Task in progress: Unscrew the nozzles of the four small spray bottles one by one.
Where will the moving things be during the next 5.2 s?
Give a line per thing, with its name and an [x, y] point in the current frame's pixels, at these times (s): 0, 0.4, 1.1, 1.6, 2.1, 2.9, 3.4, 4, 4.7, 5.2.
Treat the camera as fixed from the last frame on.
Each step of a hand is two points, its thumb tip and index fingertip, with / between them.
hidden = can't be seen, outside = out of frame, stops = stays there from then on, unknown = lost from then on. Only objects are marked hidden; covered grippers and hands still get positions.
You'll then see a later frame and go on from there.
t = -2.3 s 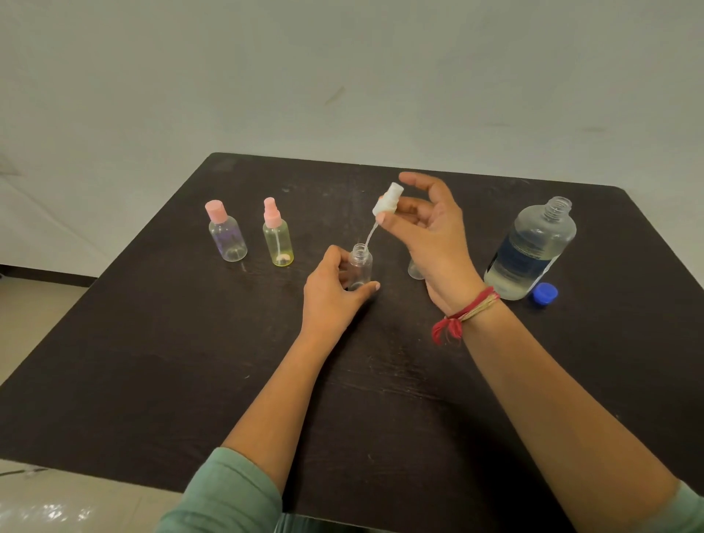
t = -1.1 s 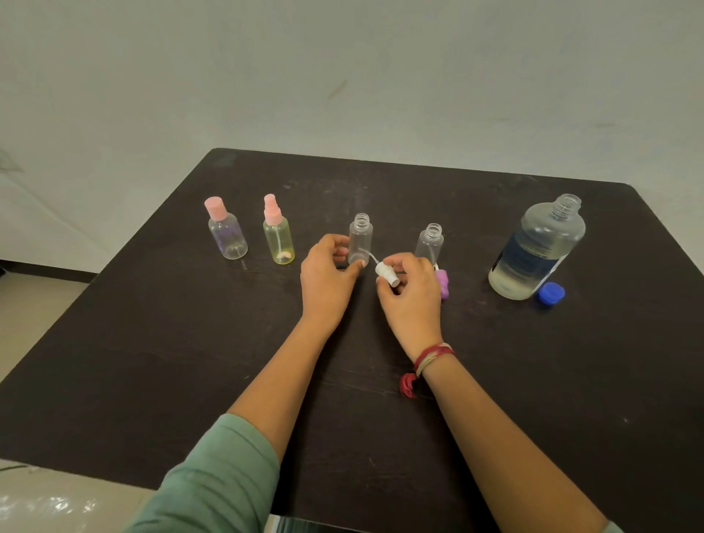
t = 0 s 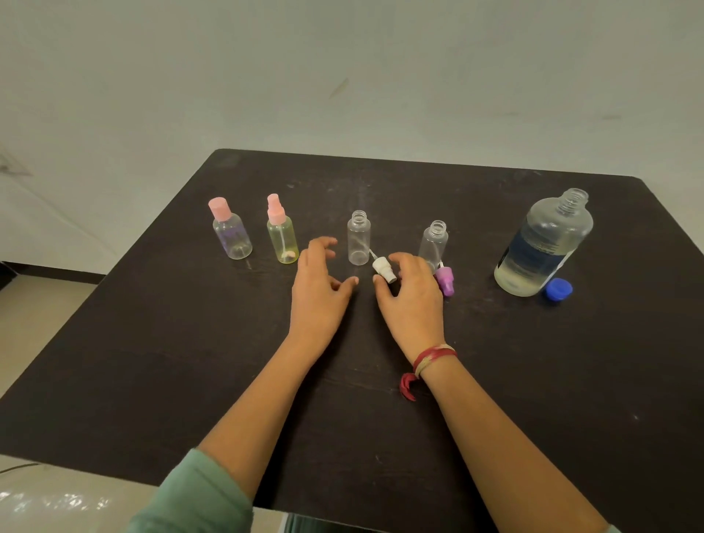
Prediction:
small yellow-tinted bottle: [283, 238] [283, 238] [290, 267] [288, 267] [289, 267] [290, 267] [287, 272] [288, 268] [292, 265] [298, 259]
pink spray nozzle: [275, 209] [275, 209] [294, 231] [294, 232] [294, 231] [294, 233] [294, 235] [292, 230] [293, 234] [294, 207]
left hand: [356, 278]/[338, 242] [319, 236]/[265, 223] [309, 262]/[297, 254] [310, 262]/[298, 250] [313, 266]/[299, 250] [309, 269]/[302, 251] [310, 268]/[302, 250] [309, 267]/[302, 251] [312, 270]/[303, 252] [321, 267]/[302, 246]
right hand: [378, 274]/[387, 258] [350, 287]/[349, 266] [273, 238]/[289, 224] [278, 240]/[290, 229] [273, 244]/[286, 225] [283, 235]/[292, 200] [276, 248]/[297, 197] [281, 231]/[300, 196] [286, 229]/[301, 188] [297, 221]/[284, 172]

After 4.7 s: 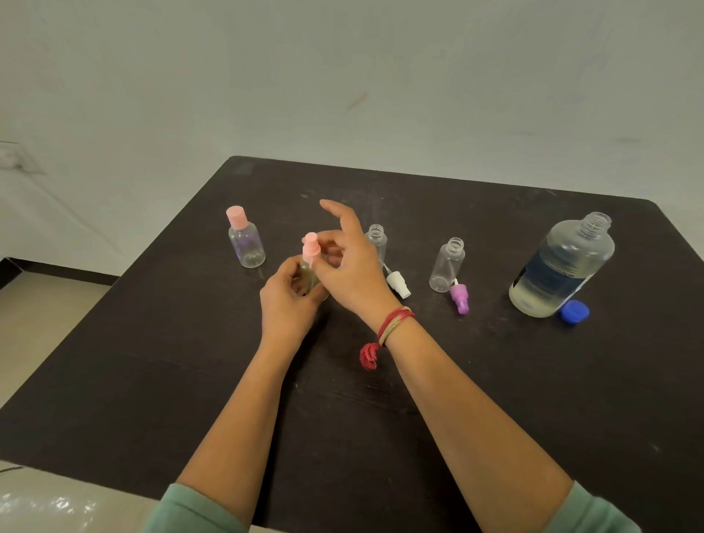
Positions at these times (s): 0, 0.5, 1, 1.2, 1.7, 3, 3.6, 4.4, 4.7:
small yellow-tinted bottle: [308, 277] [314, 271] [313, 271] [314, 271] [312, 269] [314, 242] stops
pink spray nozzle: [311, 246] [313, 219] [327, 216] [339, 209] [380, 256] [335, 268] stops
small purple-tinted bottle: [246, 244] [246, 244] [246, 244] [246, 244] [246, 244] [246, 244] [244, 241] [345, 314] [346, 312]
pink bottle cap: [236, 217] [236, 217] [236, 217] [236, 217] [236, 217] [236, 217] [237, 217] [349, 281] [346, 279]
left hand: [326, 282]/[318, 264] [336, 280]/[317, 258] [336, 281]/[317, 258] [336, 280]/[316, 257] [335, 277]/[312, 256] [323, 264]/[294, 238] [266, 241]/[229, 228] [359, 317]/[347, 292] [366, 319]/[349, 290]
right hand: [304, 241]/[321, 200] [316, 234]/[306, 185] [324, 220]/[324, 186] [337, 207]/[337, 185] [368, 249]/[382, 243] [337, 270]/[338, 262] [330, 288]/[334, 262] [329, 288]/[348, 280] [335, 291]/[341, 269]

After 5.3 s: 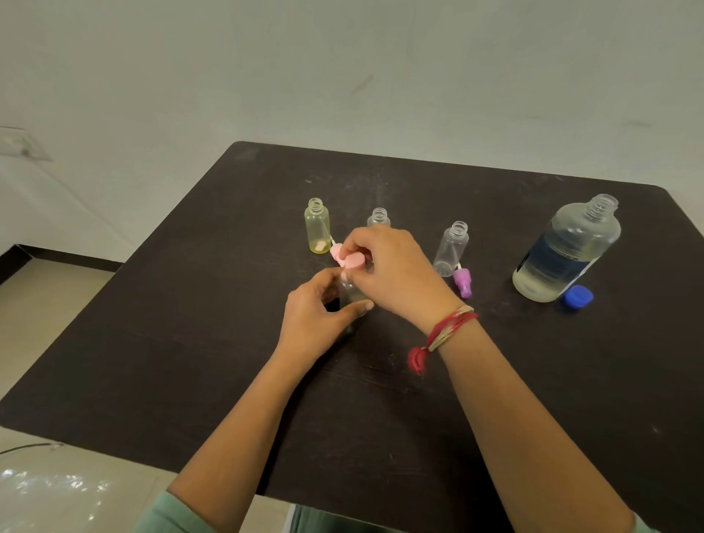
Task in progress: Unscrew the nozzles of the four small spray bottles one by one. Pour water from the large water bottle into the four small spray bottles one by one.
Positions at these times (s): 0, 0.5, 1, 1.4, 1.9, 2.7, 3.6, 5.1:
small purple-tinted bottle: [351, 293] [350, 295] [352, 293] [352, 293] [352, 296] [354, 291] [253, 231] [249, 218]
pink bottle cap: [354, 262] [351, 261] [354, 263] [354, 264] [353, 263] [357, 264] [284, 256] [274, 234]
left hand: [371, 304]/[356, 274] [370, 304]/[353, 272] [371, 303]/[354, 275] [371, 304]/[352, 270] [367, 305]/[353, 275] [370, 305]/[354, 273] [266, 243]/[244, 219] [417, 288]/[400, 249]
right hand: [350, 260]/[342, 253] [343, 261]/[340, 251] [347, 273]/[324, 240] [351, 268]/[327, 258] [336, 279]/[325, 242] [362, 261]/[337, 267] [286, 257]/[283, 242] [457, 273]/[463, 254]

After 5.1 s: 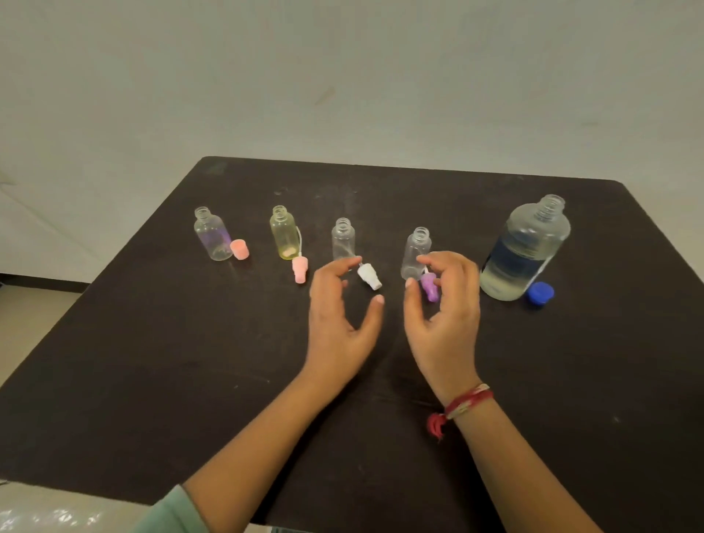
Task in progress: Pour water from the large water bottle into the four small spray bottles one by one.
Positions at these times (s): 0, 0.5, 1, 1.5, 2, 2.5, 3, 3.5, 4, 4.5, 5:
small clear bottle: [416, 253] [416, 253] [416, 253] [415, 268] [408, 296] [406, 306] [419, 319] stops
large clear water bottle with blue label: [525, 251] [525, 251] [526, 249] [542, 242] [559, 267] [499, 274] [489, 277] [487, 286] [495, 283] [498, 278] [501, 277]
left hand: [379, 297]/[360, 259] [443, 274]/[407, 236] [433, 248]/[400, 222] [436, 271]/[409, 249] [424, 297]/[411, 270] [410, 294]/[416, 279] [424, 323]/[422, 294] [420, 320]/[421, 287] stops
right hand: [417, 279]/[421, 261] [515, 273]/[580, 243] [494, 254]/[565, 203] [507, 239]/[557, 206] [546, 250]/[572, 215] [466, 292]/[513, 230] [459, 308]/[491, 248] [458, 315]/[477, 258] [468, 306]/[479, 254] [479, 302]/[480, 252] [485, 300]/[483, 250]

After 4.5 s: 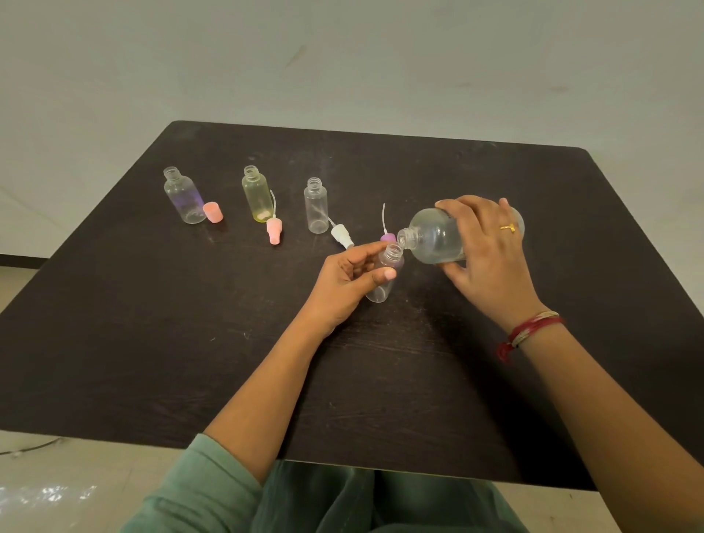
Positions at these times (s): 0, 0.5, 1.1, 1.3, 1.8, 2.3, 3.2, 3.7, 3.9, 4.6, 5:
small clear bottle: [385, 273] [384, 274] [385, 274] [384, 275] [384, 274] [385, 274] [362, 255] [349, 251] [350, 250] [374, 271] [375, 272]
large clear water bottle with blue label: [460, 233] [462, 232] [463, 230] [463, 230] [463, 228] [462, 227] [451, 222] [476, 227] [471, 225] [442, 231] [449, 230]
left hand: [388, 275]/[387, 245] [390, 274]/[388, 243] [390, 273]/[389, 246] [390, 274]/[389, 245] [390, 275]/[389, 245] [389, 274]/[388, 246] [358, 236]/[375, 226] [339, 230]/[362, 222] [343, 231]/[364, 222] [383, 271]/[392, 239] [383, 270]/[391, 239]
right hand: [442, 256]/[442, 207] [448, 254]/[445, 205] [447, 253]/[444, 203] [449, 252]/[444, 204] [450, 249]/[445, 203] [447, 248]/[442, 201] [422, 251]/[449, 193] [449, 229]/[478, 184] [443, 229]/[473, 184] [417, 253]/[432, 201] [432, 249]/[433, 200]

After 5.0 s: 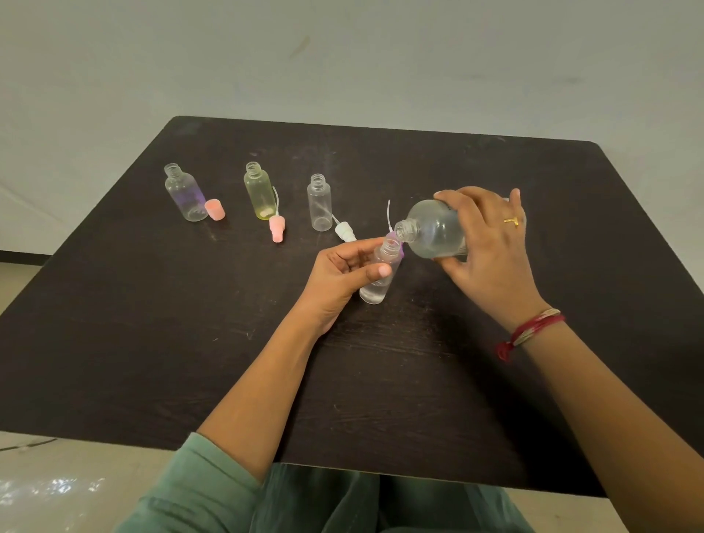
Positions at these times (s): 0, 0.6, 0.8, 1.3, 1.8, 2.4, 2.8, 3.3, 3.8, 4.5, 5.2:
small clear bottle: [381, 271] [380, 271] [380, 271] [380, 271] [380, 271] [374, 263] [356, 251] [378, 270] [383, 276] stops
large clear water bottle with blue label: [458, 227] [464, 222] [463, 220] [465, 219] [464, 219] [448, 230] [474, 231] [454, 223] [458, 225] [464, 222] [465, 220]
left hand: [389, 270]/[398, 238] [391, 271]/[397, 239] [395, 274]/[396, 239] [392, 270]/[397, 237] [393, 271]/[397, 237] [380, 253]/[388, 232] [351, 236]/[369, 218] [391, 269]/[392, 238] [391, 277]/[397, 248] stops
right hand: [439, 247]/[441, 196] [448, 242]/[443, 193] [449, 241]/[442, 193] [449, 239]/[443, 192] [448, 242]/[442, 193] [419, 260]/[445, 201] [442, 242]/[475, 188] [425, 251]/[455, 192] [435, 249]/[439, 193] [451, 246]/[442, 195] [453, 244]/[442, 194]

